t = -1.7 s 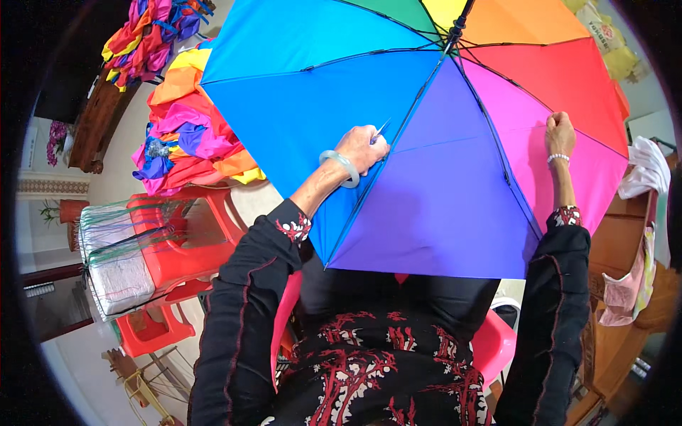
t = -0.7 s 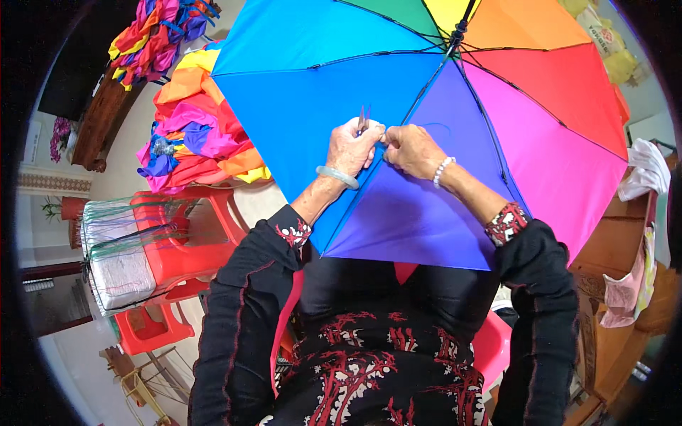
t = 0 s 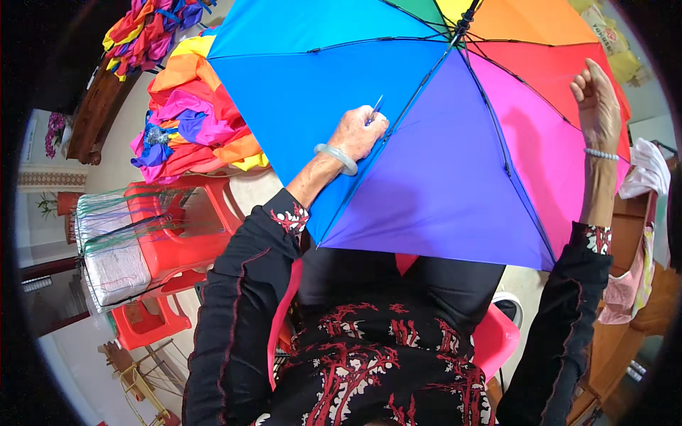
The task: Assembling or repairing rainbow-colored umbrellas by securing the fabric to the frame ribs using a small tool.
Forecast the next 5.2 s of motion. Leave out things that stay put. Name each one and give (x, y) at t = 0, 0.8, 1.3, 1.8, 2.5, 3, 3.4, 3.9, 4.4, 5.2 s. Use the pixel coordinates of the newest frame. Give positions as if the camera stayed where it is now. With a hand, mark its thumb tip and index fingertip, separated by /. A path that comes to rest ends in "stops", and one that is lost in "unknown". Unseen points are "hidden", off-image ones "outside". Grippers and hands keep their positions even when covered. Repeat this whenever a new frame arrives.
open rainbow umbrella: (448, 62) (450, 64) (452, 64) (456, 65) (456, 54) (450, 56) (447, 58) (436, 65) (432, 70) (429, 73)
blue-handled thread snips: (373, 114) (387, 123) (380, 135) (387, 133) (338, 102) (393, 140) (395, 138) (381, 135) (377, 138) (374, 138)
sewing needle with thread: (522, 88) (520, 129) hidden hidden hidden (577, 192) (521, 158) (434, 120) (483, 168) (480, 167)
left hand: (388, 123)/(380, 128) (390, 133)/(385, 130) (371, 140)/(370, 139) (373, 132)/(369, 134) (329, 104)/(326, 95) (390, 150)/(377, 142) (395, 147)/(383, 143) (393, 142)/(393, 150) stops
right hand: (599, 72)/(586, 61) (652, 155)/(646, 138) unknown

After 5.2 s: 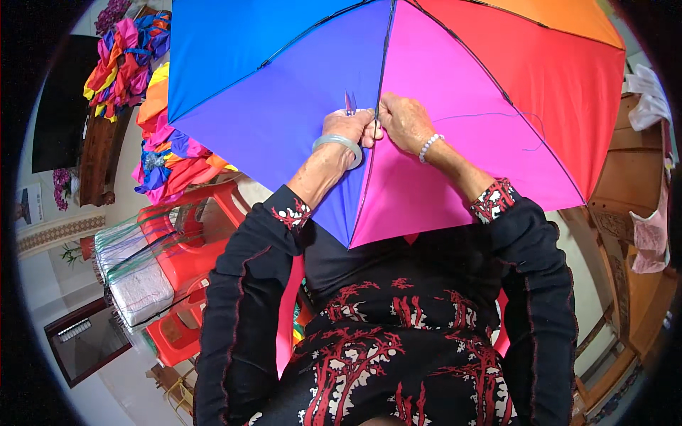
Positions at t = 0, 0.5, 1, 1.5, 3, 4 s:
blue-handled thread snips: (351, 111) (341, 111) (342, 111) (352, 108) (369, 104) (353, 108)
sewing needle with thread: (469, 115) (462, 114) (470, 113) (469, 113) (489, 106) (444, 113)
left hand: (372, 110)/(375, 118) (356, 106)/(356, 112) (359, 108)/(362, 114) (366, 107)/(369, 116) (380, 112)/(372, 121) (373, 110)/(374, 118)
right hand: (384, 110)/(389, 112) (390, 115)/(387, 104) (387, 114)/(381, 104) (389, 106)/(389, 106) (601, 68)/(590, 67) (393, 107)/(393, 107)

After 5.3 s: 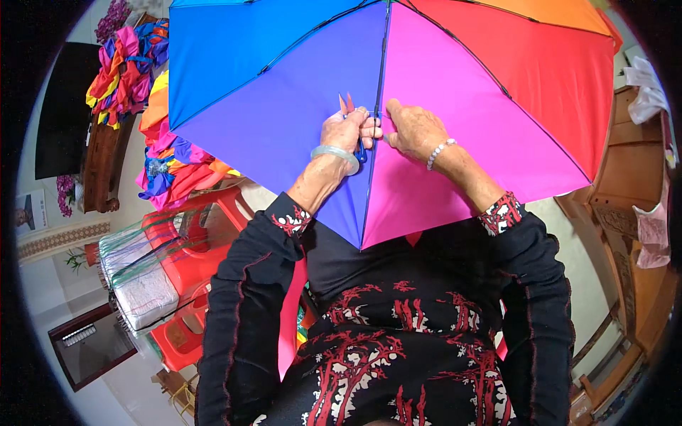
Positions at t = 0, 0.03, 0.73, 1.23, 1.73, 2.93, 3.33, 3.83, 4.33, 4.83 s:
open rainbow umbrella: (386, 32) (386, 32) (386, 29) (385, 27) (391, 14) (392, 8) (397, 9) (393, 9) stops
blue-handled thread snips: (348, 113) (349, 113) (357, 110) (354, 111) (362, 103) (351, 99) (349, 97) (337, 93) (341, 97) (340, 100)
sewing needle with thread: hidden hidden (384, 114) (467, 76) (478, 56) (436, 70) (439, 77) (364, 100) (368, 90) (405, 77)
left hand: (363, 109)/(367, 115) (364, 108)/(368, 115) (375, 109)/(377, 119) (379, 115)/(374, 116) (366, 107)/(359, 101) (367, 105)/(359, 108) (365, 99)/(360, 106) (356, 91)/(359, 95) (360, 94)/(362, 103) (364, 100)/(365, 106)

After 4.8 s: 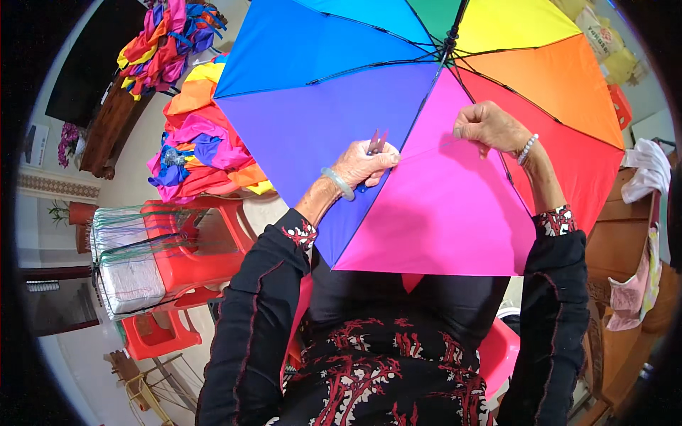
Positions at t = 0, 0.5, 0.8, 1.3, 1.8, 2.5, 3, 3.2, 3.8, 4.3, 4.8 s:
open rainbow umbrella: (440, 72) (440, 76) (440, 76) (449, 76) (437, 66) (302, 36) (270, 40) (263, 47) (405, 64) (454, 68) (444, 81)
blue-handled thread snips: (374, 149) (366, 141) (364, 139) (381, 156) (397, 147) hidden hidden hidden (365, 128) (374, 131) (391, 145)
sewing needle with thread: (437, 144) (465, 134) (504, 89) hidden hidden hidden hidden hidden hidden (548, 88) (526, 142)
left hand: (396, 156)/(394, 161) (390, 145)/(391, 151) (385, 141)/(389, 145) (394, 163)/(391, 156) (404, 159)/(407, 157) (339, 195)/(330, 192) (344, 173)/(342, 171) (342, 182)/(338, 179) (358, 168)/(354, 170) (385, 152)/(372, 152) (394, 163)/(386, 156)
right hand: (457, 131)/(465, 137) (472, 106)/(476, 114) (518, 81)/(520, 82) (585, 83)/(584, 80) (581, 51)/(580, 55) (377, 60)/(384, 69) (399, 86)/(393, 81) (398, 85)/(394, 81) (407, 55)/(401, 58) (590, 55)/(577, 47) (632, 134)/(623, 121)

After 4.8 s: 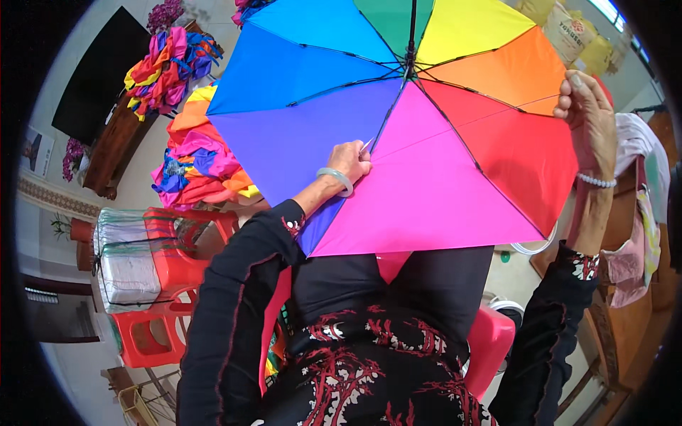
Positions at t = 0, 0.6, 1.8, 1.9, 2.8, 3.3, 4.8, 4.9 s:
open rainbow umbrella: (407, 87) (408, 95) (401, 99) (405, 99) (404, 99) (402, 101) (404, 106) (407, 101)
blue-handled thread snips: (364, 149) (350, 161) (354, 154) (356, 156) (358, 152) (359, 169) (338, 185) (313, 161)
sewing needle with thread: (474, 119) (465, 120) (472, 113) (481, 114) (414, 162) (375, 169) hidden hidden
left hand: (369, 166)/(361, 160) (368, 167)/(366, 169) (364, 164)/(360, 170) (369, 169)/(364, 174) (363, 164)/(353, 166) (352, 173)/(348, 170) (326, 191)/(323, 182) (302, 167)/(300, 160)
right hand: (574, 82)/(564, 75) (487, 90)/(480, 90) (505, 89)/(501, 90) (516, 93)/(511, 90) (426, 140)/(423, 140) (381, 168)/(384, 166) unknown

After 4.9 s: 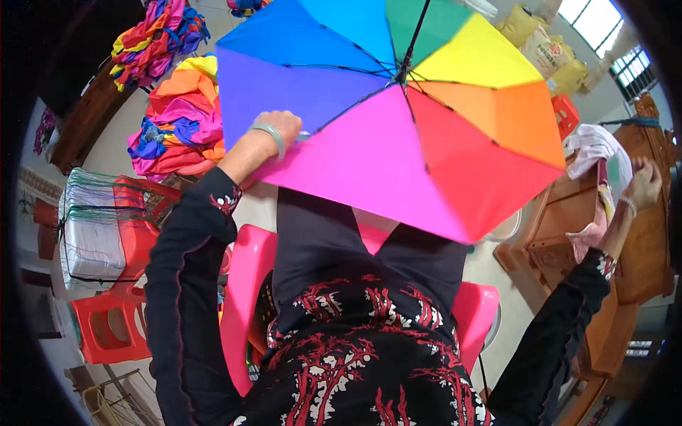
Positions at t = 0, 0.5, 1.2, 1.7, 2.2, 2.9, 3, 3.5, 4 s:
open rainbow umbrella: (399, 89) (396, 84) (382, 86) (389, 92) (389, 85) stops
blue-handled thread snips: (302, 136) (353, 150) (350, 151) (332, 155) (339, 148) (343, 95) (357, 97) (374, 129) (240, 137)
sewing needle with thread: hidden hidden hidden (479, 193) (475, 184) (496, 182) (500, 183) (466, 139) (388, 126)
left hand: (290, 141)/(288, 134) (349, 159)/(341, 160) (354, 163)/(349, 170) (340, 167)/(338, 176) (348, 158)/(348, 166) (353, 108)/(347, 117) (377, 107)/(374, 118) (399, 147)/(393, 159) (268, 144)/(276, 151)
right hand: (643, 157)/(643, 154) (536, 157)/(537, 159) (514, 106)/(508, 104) (396, 150)/(397, 155) (445, 131)/(444, 138) (414, 173)/(412, 172) (424, 175)/(423, 174) (526, 129)/(519, 123) (534, 126)/(528, 119)

